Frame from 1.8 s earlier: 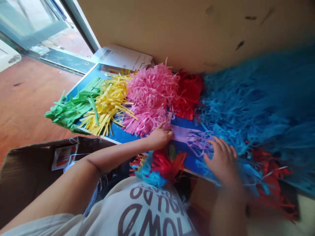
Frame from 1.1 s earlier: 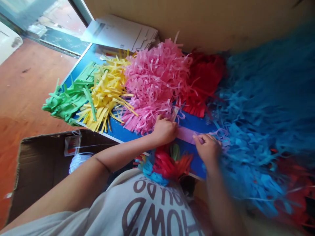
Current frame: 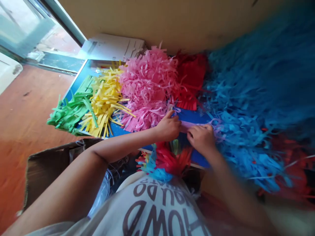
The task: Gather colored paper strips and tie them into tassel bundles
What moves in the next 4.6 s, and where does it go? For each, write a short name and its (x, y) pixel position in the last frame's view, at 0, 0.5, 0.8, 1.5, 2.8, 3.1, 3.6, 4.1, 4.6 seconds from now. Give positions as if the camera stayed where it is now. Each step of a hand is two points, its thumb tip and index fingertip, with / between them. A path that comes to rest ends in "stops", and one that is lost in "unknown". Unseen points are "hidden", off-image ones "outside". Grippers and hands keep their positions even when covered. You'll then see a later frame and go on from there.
left hand: (179, 132)/(178, 130) (176, 128)/(177, 125) (177, 124)/(177, 124) (173, 122)/(171, 124) (175, 124)/(174, 125) (174, 126)/(172, 125) (173, 123)/(170, 125) (176, 126)/(177, 126) (179, 122)/(176, 123)
right hand: (189, 131)/(189, 134) (190, 129)/(187, 129) (192, 126)/(191, 129) (193, 124)/(196, 130) (190, 126)/(187, 126) (196, 127)/(196, 129) (195, 124)/(197, 129) (188, 126)/(186, 130) (184, 122)/(184, 123)

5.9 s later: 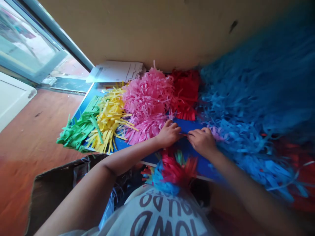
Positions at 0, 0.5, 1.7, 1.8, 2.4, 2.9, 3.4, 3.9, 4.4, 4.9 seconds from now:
pink fringed paper strip: (185, 134) (195, 142) (175, 155) (167, 153) (164, 156) (178, 150) (182, 151) (187, 154) (186, 152) (176, 161)
thin white string: (291, 181) (291, 181) (291, 181) (291, 181) (291, 181) (291, 181) (291, 181) (291, 181) (291, 181) (288, 175)
left hand: (182, 137)/(181, 137) (181, 150)/(187, 148) (172, 151)/(170, 152) (164, 143)/(162, 145) (173, 154)/(176, 150) (178, 165)/(179, 160) (182, 171)/(180, 163) (189, 167)/(190, 164) (206, 166)/(204, 164) (200, 162)/(208, 163)
right hand: (190, 136)/(189, 138) (187, 146)/(184, 147) (190, 139)/(190, 136) (202, 124)/(201, 123) (190, 143)/(190, 140) (183, 161)/(185, 157) (184, 163)/(187, 158) (193, 165)/(194, 158) (210, 168)/(206, 163) (309, 166)/(305, 167)

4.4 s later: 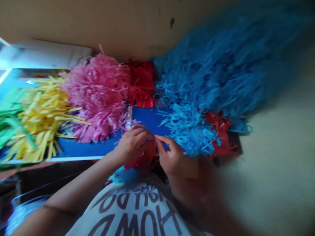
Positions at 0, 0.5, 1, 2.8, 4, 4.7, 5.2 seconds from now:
pink fringed paper strip: (148, 138) (138, 149) (133, 154) (131, 166) stops
yellow fringed paper strip: hidden hidden hidden (53, 97) (52, 105) (50, 105) (19, 104)
thin white string: (216, 136) (216, 139) (178, 162) hidden hidden hidden hidden
left hand: (154, 141)/(154, 141) (149, 139)/(155, 138) (137, 139)/(137, 140) (61, 115)/(63, 112) (29, 112)/(31, 110) (36, 107)/(40, 106) outside
right hand: (158, 142)/(155, 139) (224, 129)/(223, 130) (175, 133)/(175, 135) (131, 119)/(130, 116) (75, 110)/(73, 109) (60, 119)/(65, 116) (54, 128)/(63, 116)

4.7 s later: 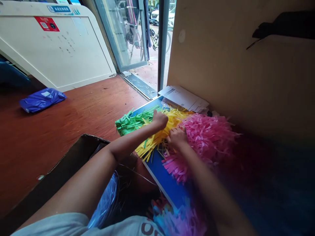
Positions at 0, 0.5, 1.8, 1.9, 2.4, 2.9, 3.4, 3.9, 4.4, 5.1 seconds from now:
yellow fringed paper strip: (170, 123) (166, 119) (253, 220) (257, 231) (250, 211) (234, 212) (233, 212) (234, 215) (247, 226) (240, 212)
left hand: (164, 120)/(165, 119) (159, 98)/(163, 94) (233, 215)/(249, 218) (236, 220)/(248, 220) (204, 162)/(214, 155) unknown
right hand: (168, 135)/(169, 132) (162, 138)/(168, 132) unknown

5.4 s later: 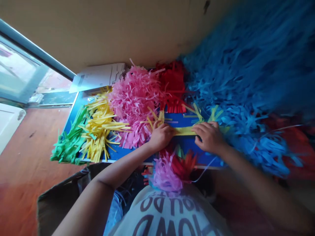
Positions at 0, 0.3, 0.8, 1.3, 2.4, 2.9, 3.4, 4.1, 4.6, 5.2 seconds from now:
left hand: (174, 134)/(176, 134) (174, 135)/(174, 135) (173, 132)/(169, 135) (176, 134)/(176, 135) (169, 130)/(167, 131) (174, 132)/(174, 132) (177, 131)/(176, 130) (171, 134)/(170, 135) (170, 132)/(169, 133) (177, 137)/(178, 135)
right hand: (195, 133)/(191, 132) (191, 134)/(191, 135) (190, 130)/(196, 134) (187, 133)/(187, 132) (191, 128)/(194, 131) (186, 129)/(187, 131) (185, 128)/(185, 130) (191, 132)/(192, 134) (192, 131)/(194, 134) (187, 132)/(185, 132)

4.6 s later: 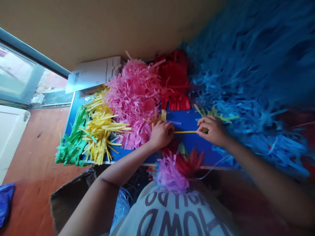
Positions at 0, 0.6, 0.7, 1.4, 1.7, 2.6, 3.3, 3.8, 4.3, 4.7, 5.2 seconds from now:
yellow fringed paper strip: (186, 132) (185, 132) (185, 131) (182, 173) (160, 175) (146, 149) (164, 149) (178, 149) (178, 149) (183, 150) (191, 145)
left hand: (174, 131)/(172, 132) (181, 136)/(182, 134) (182, 135)/(183, 134) (163, 153)/(171, 149) (155, 157)/(159, 152) (142, 128)/(146, 131) (171, 141)/(172, 137) (177, 153)/(179, 147) (181, 156)/(180, 145) (184, 155)/(186, 150) (194, 149)/(193, 145)
right hand: (197, 129)/(200, 132) (192, 131)/(190, 131) (189, 132)/(187, 133) (168, 163)/(171, 155) (157, 156)/(167, 149) (195, 104)/(196, 105) (178, 138)/(178, 133) (183, 151)/(184, 146) (184, 150)/(187, 144) (190, 151)/(192, 145) (198, 148)/(199, 145)

